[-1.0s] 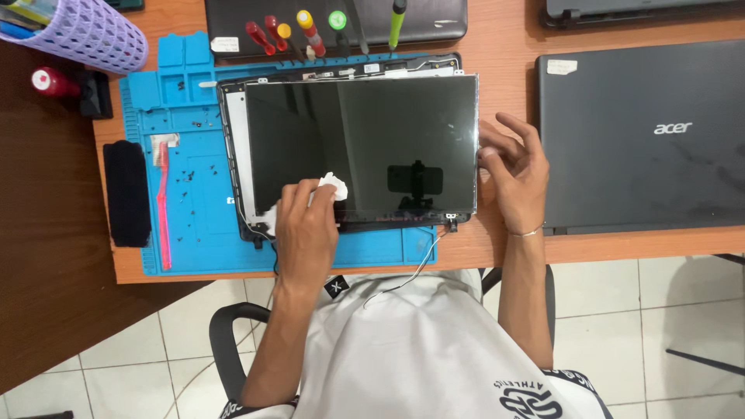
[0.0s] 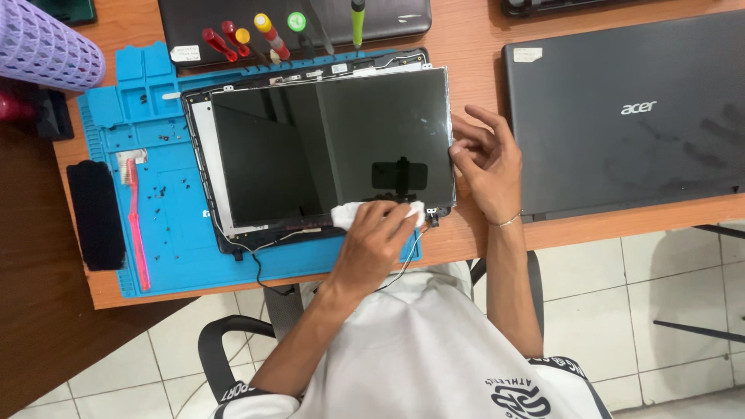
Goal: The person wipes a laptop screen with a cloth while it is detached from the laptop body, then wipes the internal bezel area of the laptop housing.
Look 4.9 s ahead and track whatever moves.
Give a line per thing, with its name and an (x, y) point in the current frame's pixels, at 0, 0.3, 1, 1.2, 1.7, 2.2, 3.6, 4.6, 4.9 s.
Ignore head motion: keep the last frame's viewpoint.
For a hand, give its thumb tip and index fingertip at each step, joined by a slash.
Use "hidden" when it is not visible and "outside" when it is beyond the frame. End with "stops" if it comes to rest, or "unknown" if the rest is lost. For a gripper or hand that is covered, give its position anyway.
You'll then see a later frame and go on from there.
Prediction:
white wiping cloth: (375, 214) (356, 220) (365, 228) (379, 224) (360, 225) (302, 242) (213, 241) (188, 255) (192, 258)
left hand: (402, 232)/(413, 213) (375, 236)/(389, 219) (387, 243)/(401, 222) (412, 239)/(421, 219) (386, 241)/(397, 221) (318, 250)/(322, 231) (216, 257)/(218, 237) (199, 261)/(199, 245) (213, 262)/(213, 248)
right hand: (453, 147)/(468, 109) (454, 151)/(468, 109) (453, 148)/(466, 109) (455, 149)/(467, 109) (448, 153)/(464, 108) (443, 144)/(456, 108) (295, 233)/(275, 204) stops

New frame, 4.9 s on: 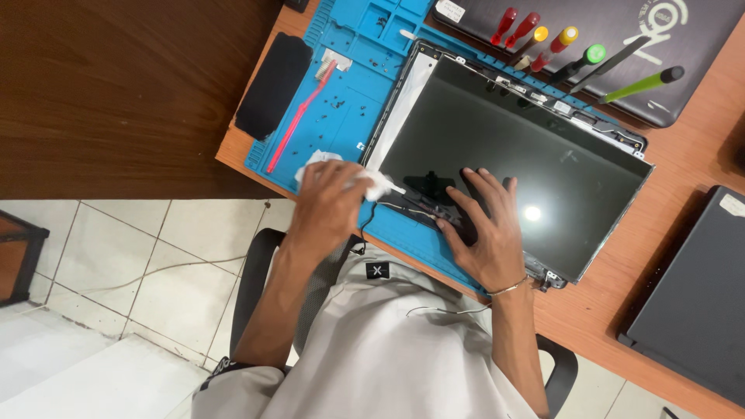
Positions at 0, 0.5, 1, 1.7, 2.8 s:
left hand: (357, 194)/(369, 184) (339, 181)/(335, 176) (342, 187)/(345, 173) (334, 196)/(352, 178) (348, 201)/(369, 190)

